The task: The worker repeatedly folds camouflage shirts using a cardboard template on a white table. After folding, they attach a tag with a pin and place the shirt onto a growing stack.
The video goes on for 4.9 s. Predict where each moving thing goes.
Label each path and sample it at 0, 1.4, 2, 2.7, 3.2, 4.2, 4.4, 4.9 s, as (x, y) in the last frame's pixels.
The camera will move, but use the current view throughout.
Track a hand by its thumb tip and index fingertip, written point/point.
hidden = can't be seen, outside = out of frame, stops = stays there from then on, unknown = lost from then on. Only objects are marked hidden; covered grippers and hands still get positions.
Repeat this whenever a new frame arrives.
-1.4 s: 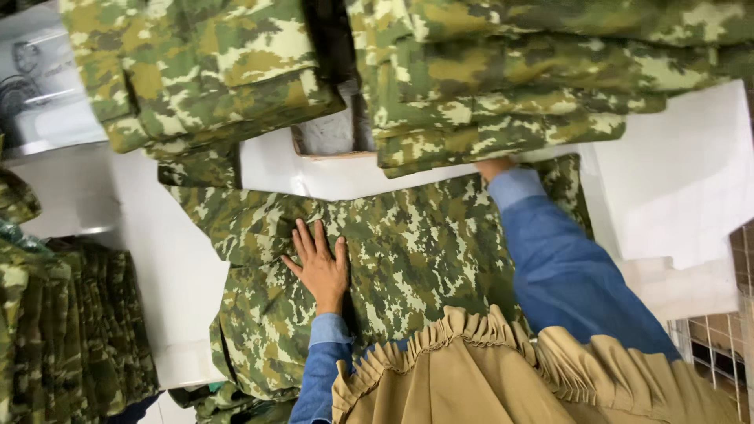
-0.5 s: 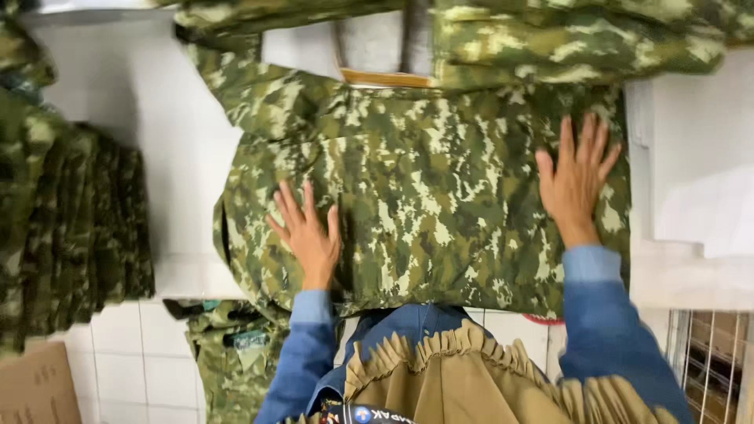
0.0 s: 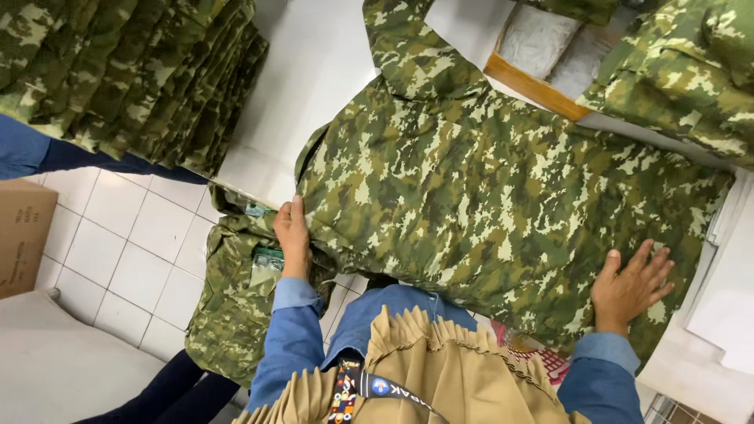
camouflage shirt: (483, 212) (491, 204) (540, 230) (571, 237) stops
white cardboard template: (725, 277) (725, 277) (725, 277) (725, 277) (725, 277) (721, 274) (649, 261) (516, 224)
left hand: (296, 203)/(291, 228) (416, 184)/(418, 152) (311, 193)/(293, 185) (459, 200)/(458, 170) (541, 261)/(542, 228) (674, 362)/(649, 332) (641, 317)/(619, 310) (414, 233)/(419, 233)
right hand: (618, 258)/(650, 247) (643, 258)/(673, 248) (626, 273)/(659, 264) (630, 278)/(664, 270) (739, 286)/outside (717, 296)/outside (732, 275)/outside (593, 258)/(606, 257)

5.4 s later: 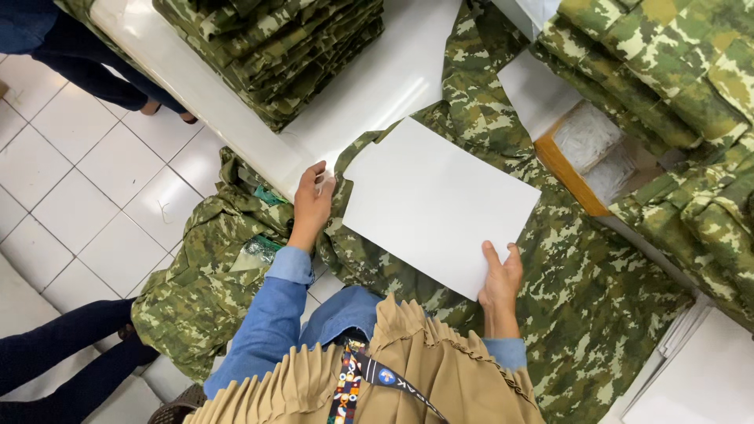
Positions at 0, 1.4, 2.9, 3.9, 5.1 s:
camouflage shirt: (542, 236) (542, 236) (561, 157) (519, 251) (512, 259)
white cardboard template: (436, 206) (421, 202) (390, 186) stops
left hand: (333, 185)/(323, 170) (427, 214)/(429, 184) (428, 210)/(435, 191) (420, 209)/(426, 195) (391, 198)/(407, 177)
right hand: (488, 250)/(500, 253) (455, 265)/(467, 266) (477, 75)/(499, 52) (439, 225)/(442, 219) (393, 267)/(402, 236)

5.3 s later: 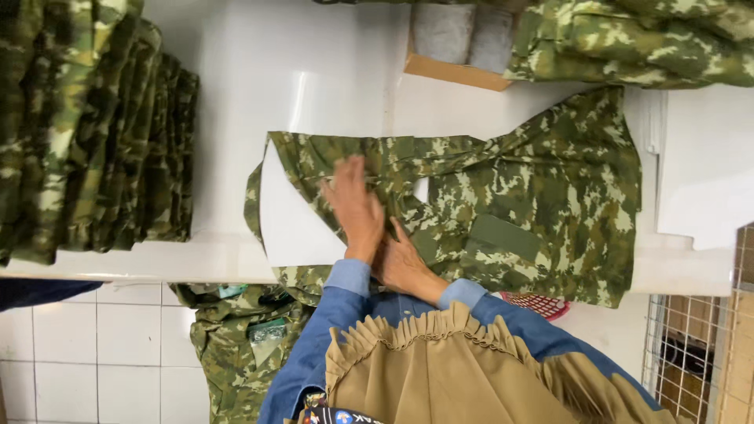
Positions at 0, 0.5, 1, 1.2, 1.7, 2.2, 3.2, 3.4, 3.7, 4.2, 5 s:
camouflage shirt: (459, 212) (463, 213) (468, 213) (468, 214) (464, 217) (467, 215) (474, 206) (457, 210) (456, 224) (454, 221) (455, 214)
left hand: (366, 199)/(362, 163) (408, 198)/(403, 159) (414, 190)/(418, 183) (413, 194)/(414, 189) (402, 204)/(400, 203) (408, 194)/(403, 201) (406, 179)/(404, 183) (403, 212)/(403, 183) (397, 217)/(398, 186) (354, 231)/(350, 232) (358, 223)/(344, 233)
right hand: (360, 270)/(354, 247) (601, 118)/(598, 87) (641, 202)/(633, 189) (452, 235)/(439, 218) (614, 192)/(590, 205) (472, 186)/(496, 148) (522, 175)/(527, 147) (490, 252)/(511, 218) (606, 319)/(620, 312) (570, 202)/(573, 208) (493, 166)/(510, 139)

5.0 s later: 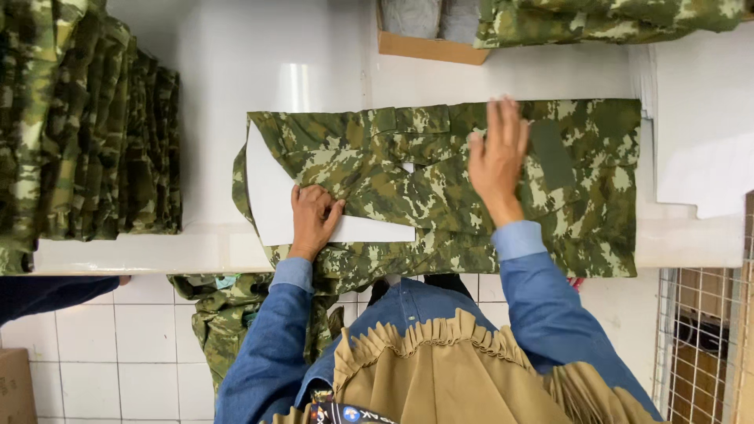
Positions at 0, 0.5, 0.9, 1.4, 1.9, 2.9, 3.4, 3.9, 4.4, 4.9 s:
camouflage shirt: (442, 188) (432, 174) (442, 181) (450, 191) (422, 189) (428, 165) (428, 188) (424, 193) (428, 180) (424, 179)
left hand: (346, 204)/(333, 215) (335, 197)/(328, 214) (332, 203)/(332, 202) (331, 207)/(337, 194) (314, 188)/(329, 188) (300, 217)/(305, 203) (298, 243)/(286, 216) (390, 218)/(396, 204) (373, 205)/(371, 197) (371, 207)/(368, 204)
right hand: (477, 135)/(492, 105) (303, 121)/(278, 105) (270, 152)/(249, 130) (401, 284)/(413, 271) (427, 184)/(411, 179) (405, 204)/(418, 199) (385, 207)/(400, 207) (531, 264)/(535, 237) (589, 177)/(610, 159) (604, 147)/(612, 156)

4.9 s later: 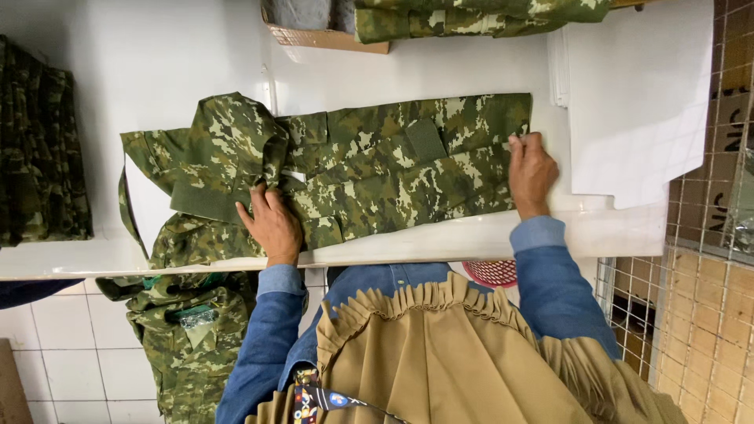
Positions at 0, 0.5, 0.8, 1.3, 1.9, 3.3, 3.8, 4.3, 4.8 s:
camouflage shirt: (330, 177) (331, 178) (332, 176) (327, 178) (330, 184) (271, 176) (289, 169) (315, 176) (339, 171)
left hand: (281, 205)/(277, 202) (279, 195)/(265, 179) (282, 196)/(240, 183) (283, 196)/(247, 182) (282, 202)/(235, 188) (175, 209)/(174, 218) (183, 180)/(186, 186) (182, 199)/(178, 202) (177, 196)/(174, 199)
right hand: (513, 140)/(521, 149) (412, 207)/(417, 173) (445, 158)/(464, 133) (427, 177)/(446, 145) (244, 157)/(227, 145) (192, 207)/(193, 184) (174, 193)/(180, 189) (172, 179)/(157, 171) (480, 116)/(490, 100)

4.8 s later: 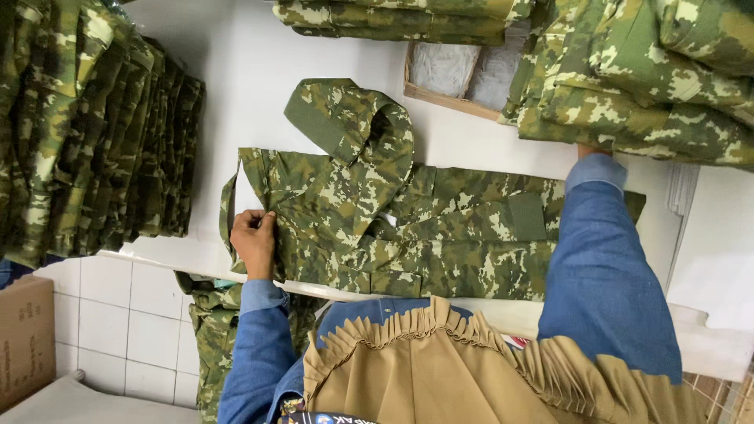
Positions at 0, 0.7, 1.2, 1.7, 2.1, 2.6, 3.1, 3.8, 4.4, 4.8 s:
camouflage shirt: (424, 224) (411, 221) (397, 222) (398, 225) (395, 222) (370, 222) (357, 220) (347, 226) (365, 221) (388, 226)
small clear plastic clip: hidden hidden hidden hidden (541, 158) (271, 222) (265, 223) (267, 220) (267, 219) (273, 213)
left hand: (271, 218)/(267, 221) (273, 222)/(268, 229) (275, 221)/(271, 226) (276, 222)/(272, 225) (278, 222)/(273, 222) (279, 223)/(273, 222) (279, 224)/(273, 220) (276, 227)/(267, 222) (275, 227)/(266, 222) (359, 252)/(360, 221)
right hand: (576, 197)/(588, 183) (594, 132)/(590, 136) (607, 145)/(602, 147) (585, 133)/(599, 130) (534, 164)/(537, 161) (282, 226)/(288, 221) (281, 222)/(290, 224) (265, 212)/(264, 218) (276, 218)/(269, 219) (345, 143)/(320, 130)

